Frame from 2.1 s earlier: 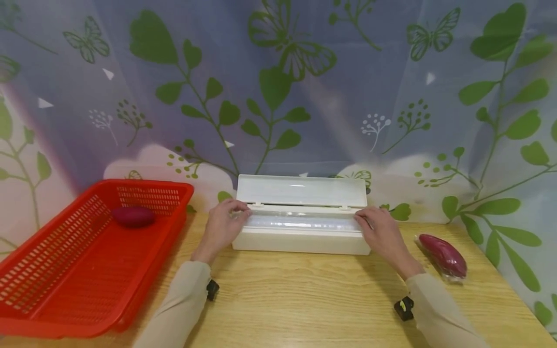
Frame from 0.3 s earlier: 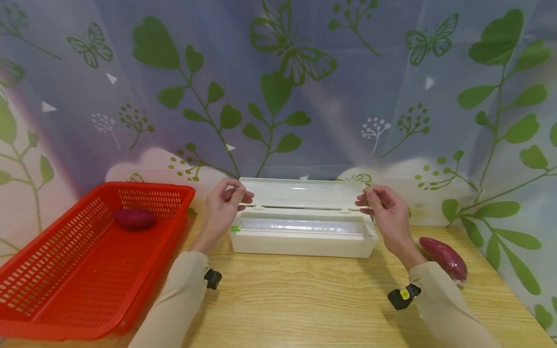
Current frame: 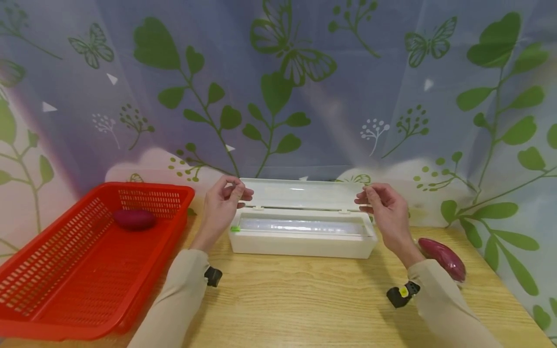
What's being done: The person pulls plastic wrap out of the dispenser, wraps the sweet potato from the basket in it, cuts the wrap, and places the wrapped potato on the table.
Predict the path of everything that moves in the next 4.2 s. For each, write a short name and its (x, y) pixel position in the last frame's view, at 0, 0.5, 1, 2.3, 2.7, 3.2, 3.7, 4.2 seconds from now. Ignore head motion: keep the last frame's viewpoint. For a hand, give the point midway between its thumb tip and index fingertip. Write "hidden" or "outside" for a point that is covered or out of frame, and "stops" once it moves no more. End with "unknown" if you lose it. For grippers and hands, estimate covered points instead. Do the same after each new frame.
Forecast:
clear plastic wrap sheet: (303, 205) (303, 201) (303, 197) (304, 183) (305, 177) (305, 174) (305, 169) (307, 164)
left hand: (246, 186) (245, 180) (244, 173) (242, 150) (240, 145) (238, 137) (236, 129) (232, 122)
right hand: (360, 188) (361, 183) (363, 177) (371, 153) (372, 145) (375, 137) (379, 130) (385, 122)

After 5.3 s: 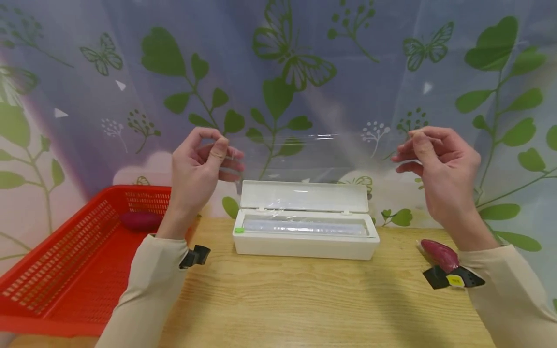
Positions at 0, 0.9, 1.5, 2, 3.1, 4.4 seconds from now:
clear plastic wrap sheet: (312, 177) (311, 234) (313, 278) (311, 291) (308, 299) (304, 304)
left hand: (231, 145) (245, 222) (263, 281) (263, 306) (251, 330) (264, 297)
right hand: (404, 140) (387, 220) (379, 279) (379, 316) outside (346, 315)

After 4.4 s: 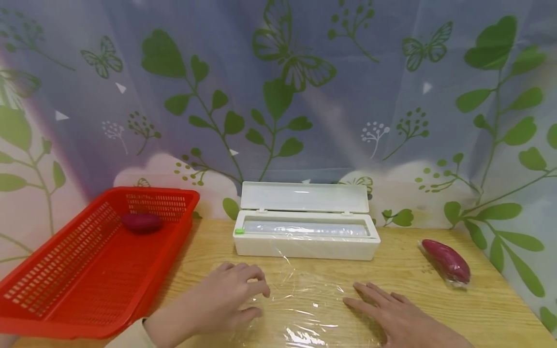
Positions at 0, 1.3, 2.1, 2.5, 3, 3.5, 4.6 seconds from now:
purple sweet potato: (141, 222) (141, 222) (141, 222) (141, 222) (146, 223) (143, 226) (145, 210)
left hand: (265, 298) (194, 193) (164, 211) (159, 220) (157, 224) (153, 225) (160, 212)

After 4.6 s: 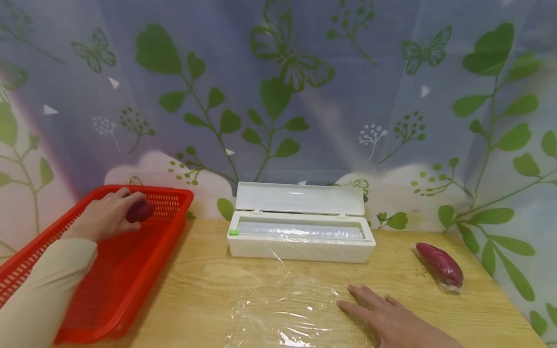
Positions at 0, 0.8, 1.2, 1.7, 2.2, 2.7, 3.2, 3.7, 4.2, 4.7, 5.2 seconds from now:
purple sweet potato: (136, 211) (144, 189) (172, 195) (207, 213) (244, 240) (275, 257) (297, 283) (306, 294) (308, 303) (307, 303) (303, 304)
left hand: (152, 211) (159, 191) (185, 194) (219, 213) (253, 239) (283, 255) (303, 277) (311, 289) (315, 297) (313, 294) (266, 332)

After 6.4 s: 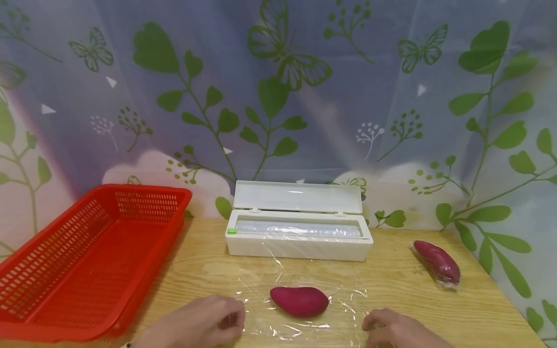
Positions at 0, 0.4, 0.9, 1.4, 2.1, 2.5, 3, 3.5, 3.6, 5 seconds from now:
purple sweet potato: (300, 301) (300, 301) (300, 301) (300, 301) (300, 301) (300, 301) (300, 301) (299, 308) (300, 304) (298, 285)
clear plastic wrap sheet: (302, 300) (302, 295) (301, 293) (302, 289) (301, 286) (300, 285) (301, 289) (299, 288) (299, 285) (298, 275)
left hand: (244, 325) (242, 316) (241, 312) (246, 283) (247, 269) (246, 279) (248, 265) (285, 304) (289, 308) (288, 280)
right hand: outside (364, 326) (370, 325) (362, 304) (353, 276) (351, 288) (366, 280) (317, 315) (315, 311) (311, 281)

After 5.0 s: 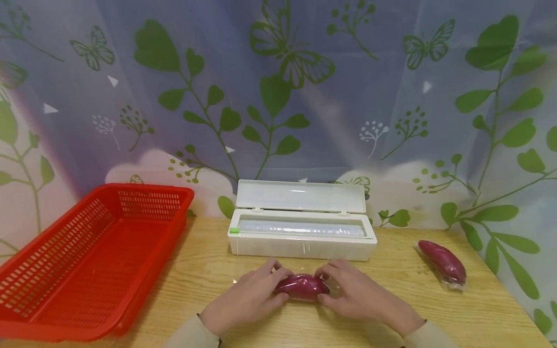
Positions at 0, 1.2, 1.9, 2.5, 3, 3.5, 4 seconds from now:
green slide cutter: (234, 230) (234, 230) (234, 230) (234, 230) (234, 230) (238, 230) (248, 231)
left hand: (291, 280) (268, 248) (243, 226) stops
right hand: (314, 281) (316, 274) (288, 238) (253, 227) (242, 228) (245, 229) (256, 231)

